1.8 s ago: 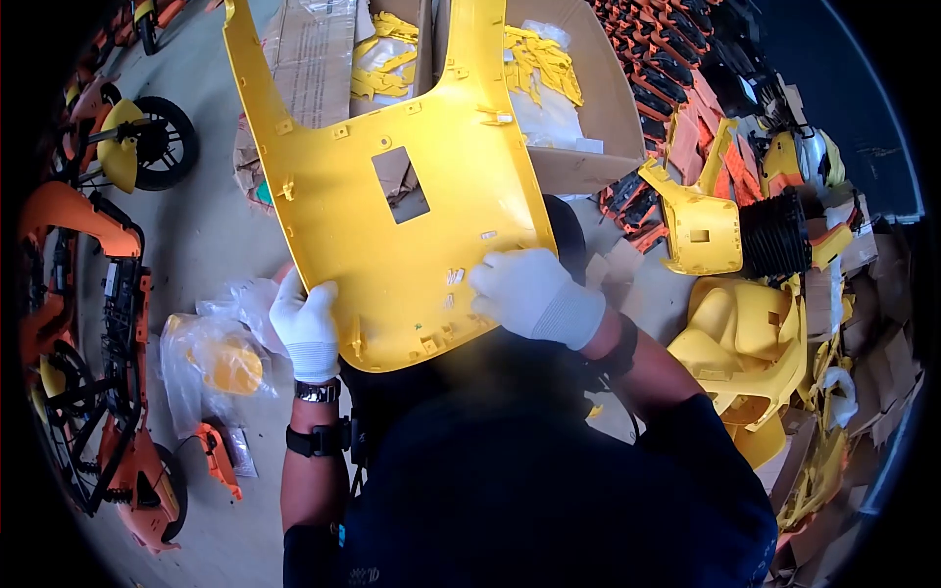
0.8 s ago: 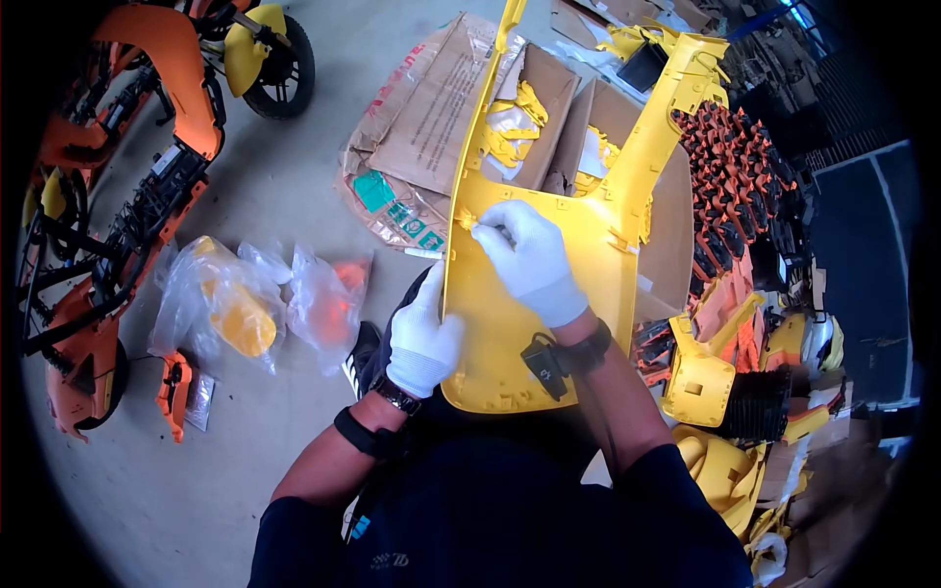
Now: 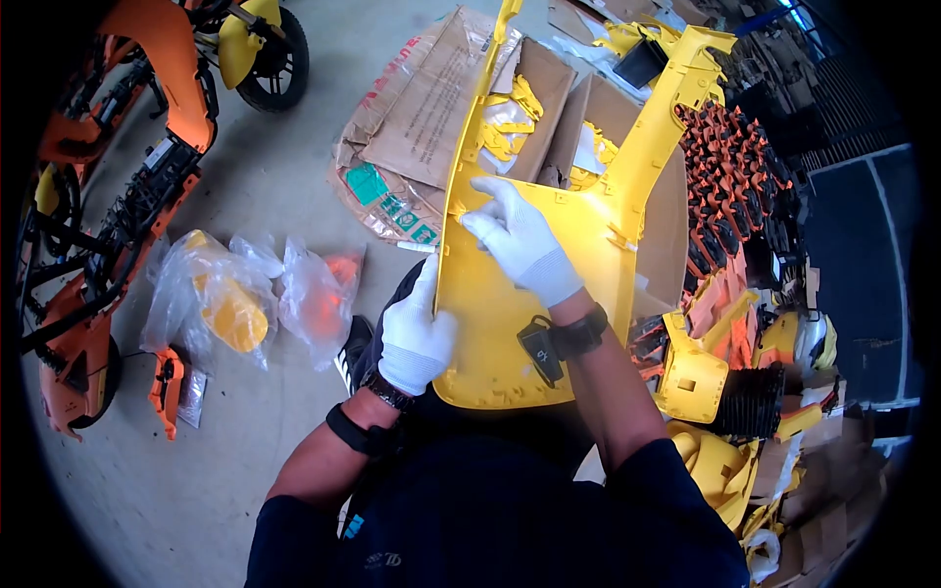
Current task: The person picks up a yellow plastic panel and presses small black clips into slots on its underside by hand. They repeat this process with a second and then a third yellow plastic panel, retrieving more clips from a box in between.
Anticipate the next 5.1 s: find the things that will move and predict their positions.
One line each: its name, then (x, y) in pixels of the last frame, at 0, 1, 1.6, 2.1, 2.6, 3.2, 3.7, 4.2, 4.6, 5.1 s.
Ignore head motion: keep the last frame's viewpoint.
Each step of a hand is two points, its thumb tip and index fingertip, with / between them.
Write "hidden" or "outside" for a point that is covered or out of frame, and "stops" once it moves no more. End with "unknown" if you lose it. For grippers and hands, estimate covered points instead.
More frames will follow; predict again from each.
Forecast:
yellow plastic panel: (538, 262) (541, 286) (540, 293) (541, 290) (542, 283) (544, 291) (547, 278) (507, 238) (502, 139) (480, 185)
small white clip: (460, 215) (470, 215) (472, 214) (472, 213) (471, 214) (476, 215) (472, 213) (438, 177) (435, 108) hidden
bunch of small white clips: hidden hidden (558, 344) (561, 344) (562, 344) (564, 343) (533, 320) (506, 300) (511, 168) (474, 199)
left hand: (443, 306)/(434, 251) (447, 304)/(443, 250) (450, 305)/(445, 251) (449, 305)/(445, 252) (456, 302)/(455, 253) (458, 301)/(453, 254) (456, 305)/(453, 256) (421, 264)/(420, 223) (435, 190)/(438, 181) (423, 232)/(425, 232)
right hand: (469, 219)/(470, 210) (527, 380)/(531, 375) (471, 383)/(479, 379) (465, 385)/(476, 382) (467, 381)/(466, 371) (485, 391)/(490, 387) (471, 385)/(469, 375) (678, 317)/(669, 301) (526, 316)/(524, 317) (508, 338)/(505, 331)

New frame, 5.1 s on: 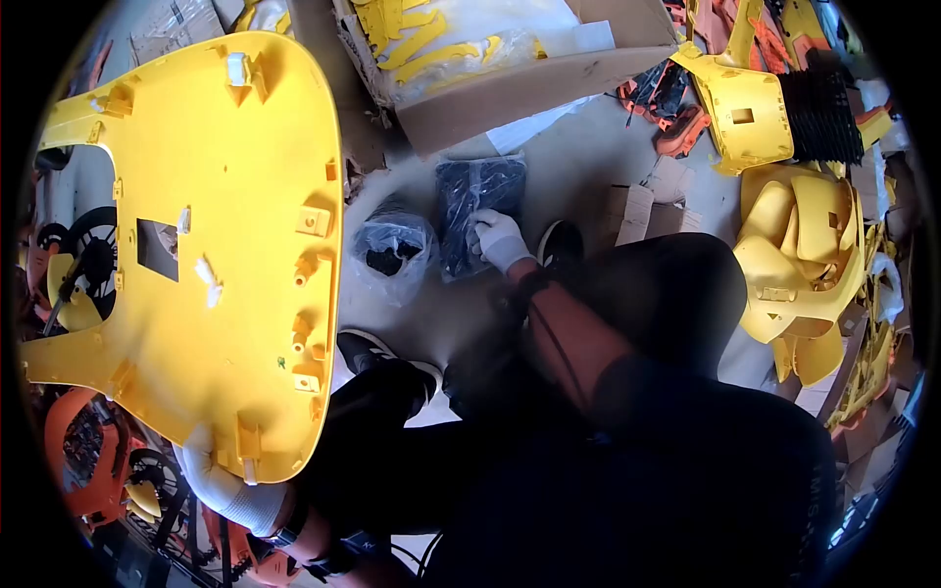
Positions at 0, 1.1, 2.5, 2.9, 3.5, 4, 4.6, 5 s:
yellow plastic panel: (191, 253) (216, 262) (336, 413) (341, 396) (355, 363) (371, 341) (369, 388) (365, 397)
small white clip: hidden (109, 365) (183, 427) (183, 407) (184, 424) (187, 418) (185, 426) (184, 419)
bunch of small white clips: (204, 272) (268, 286) (412, 399) hidden hidden hidden hidden hidden
bunch of small black clips: hidden hidden (460, 473) (453, 462) (470, 435) (471, 414) (464, 449) hidden
left hand: (196, 435)/(202, 415) (213, 440)/(189, 393) (310, 498)/(261, 456) (306, 485)/(259, 441) (311, 495)/(272, 449) (311, 487)/(267, 441) (310, 495)/(264, 450) (307, 490)/(260, 446)
right hand: (478, 226)/(469, 219) (476, 236)/(474, 233) (423, 374)/(412, 356) (417, 417)/(407, 403) (618, 489)/(622, 472) (714, 289)/(709, 266) (488, 448)/(479, 433) (468, 461)/(460, 452)

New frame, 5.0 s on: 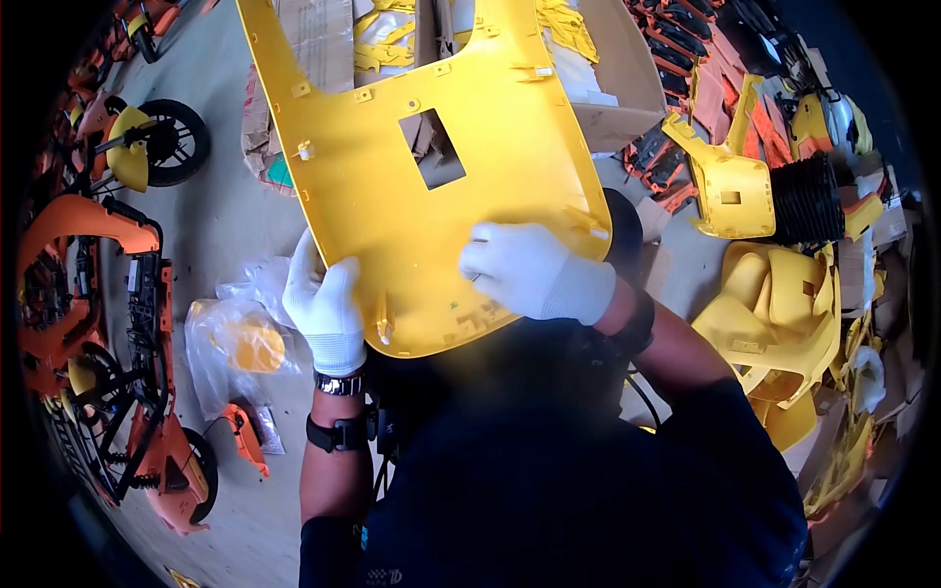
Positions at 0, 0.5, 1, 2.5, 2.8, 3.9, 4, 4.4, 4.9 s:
right hand: (483, 281)/(478, 274) (480, 299)/(474, 292) (472, 319)/(467, 318) (462, 312)/(454, 307) (464, 311)/(460, 306) (486, 342)/(478, 320) (486, 342)/(477, 320) (509, 255)/(512, 244) (502, 279)/(504, 273)

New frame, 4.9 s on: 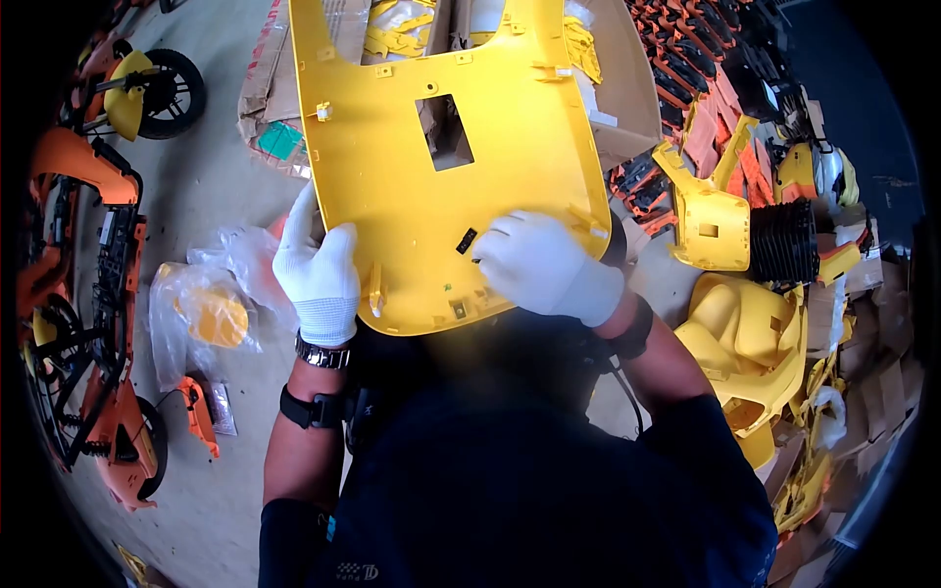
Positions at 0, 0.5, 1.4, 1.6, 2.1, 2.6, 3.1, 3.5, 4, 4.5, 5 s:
yellow plastic panel: (453, 176) (454, 177) (455, 177) (455, 177) (457, 180) (462, 180) (467, 183) (466, 167) (452, 208) (444, 189) (448, 174)
small white clip: (324, 112) (325, 112) (324, 112) (324, 111) (325, 111) (336, 109) (342, 109) (338, 111) (333, 179) (327, 183) hidden
bunch of small black clips: (466, 241) (470, 256) (488, 263) (488, 264) (488, 266) (491, 270) (491, 274) (488, 303) (483, 344) (482, 343) (487, 330)
small black clip: hidden hidden hidden hidden hidden hidden hidden hidden (414, 136) (352, 94) (359, 83)
left hand: (339, 228)/(320, 181) (340, 228)/(321, 181) (341, 226)/(319, 183) (341, 226)/(319, 183) (339, 224)/(321, 180) (341, 223)/(325, 178) (345, 221)/(329, 176) (348, 232)/(329, 184) (344, 295)/(323, 243) (338, 280)/(311, 219) (344, 144)/(327, 91)
right hand: (492, 270)/(494, 265) (491, 256)/(481, 244) (550, 273)/(539, 271) (551, 273)/(538, 274) (548, 279)/(532, 280) (549, 302)/(550, 269) (542, 311)/(550, 300) (481, 271)/(479, 263) (428, 142)/(424, 133) (361, 91)/(358, 93) (369, 81)/(366, 85)

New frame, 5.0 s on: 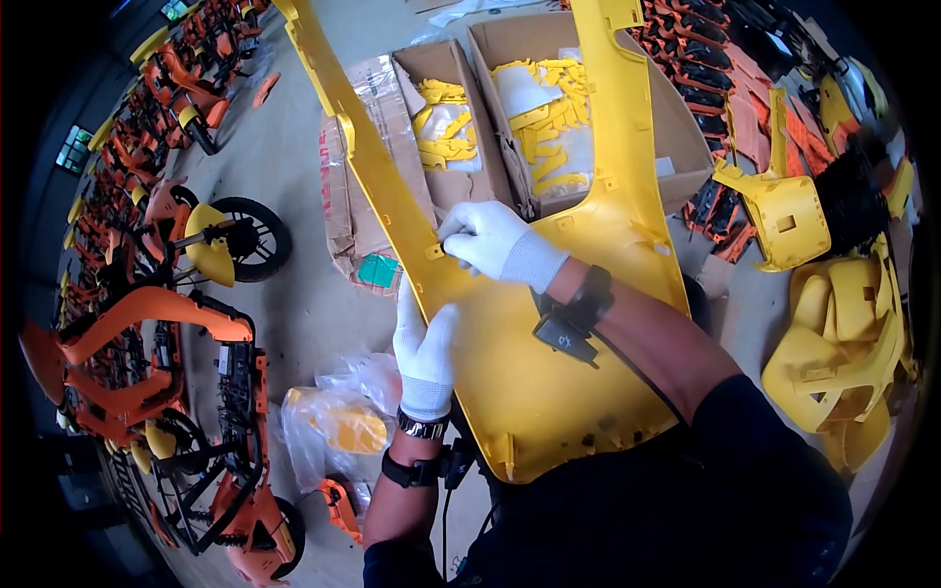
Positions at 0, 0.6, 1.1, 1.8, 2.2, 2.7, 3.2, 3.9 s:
yellow plastic panel: (541, 312) (543, 316) (545, 314) (544, 322) (549, 327) (551, 320) (540, 312) (556, 329)
left hand: (450, 310)/(419, 263) (448, 318)/(417, 264) (447, 320)/(420, 269) (459, 322)/(433, 266) (454, 313)/(430, 268) (449, 316)/(425, 271) (455, 315)/(439, 270) (452, 315)/(428, 270)
right hand: (450, 244)/(448, 244) (443, 245)/(441, 239) (446, 244)/(444, 231) (452, 254)/(445, 242) (504, 284)/(501, 264) (609, 431)/(612, 424) (609, 423)/(602, 412) (528, 301)/(517, 305)

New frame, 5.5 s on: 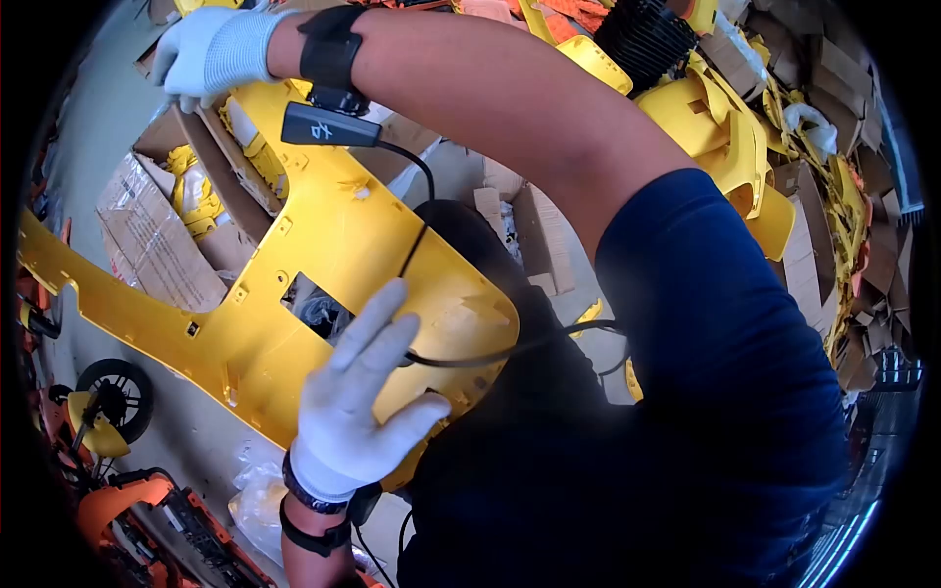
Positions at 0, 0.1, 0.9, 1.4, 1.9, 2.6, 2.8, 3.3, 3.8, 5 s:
yellow plastic panel: (324, 309) (324, 309) (324, 309) (324, 309) (320, 326) (318, 327) (317, 326) (319, 326) (316, 321) (322, 326)
left hand: (409, 390)/(400, 330) (375, 375)/(356, 308) unknown
right hand: (169, 81)/(162, 77) (151, 42)/(147, 53) unknown

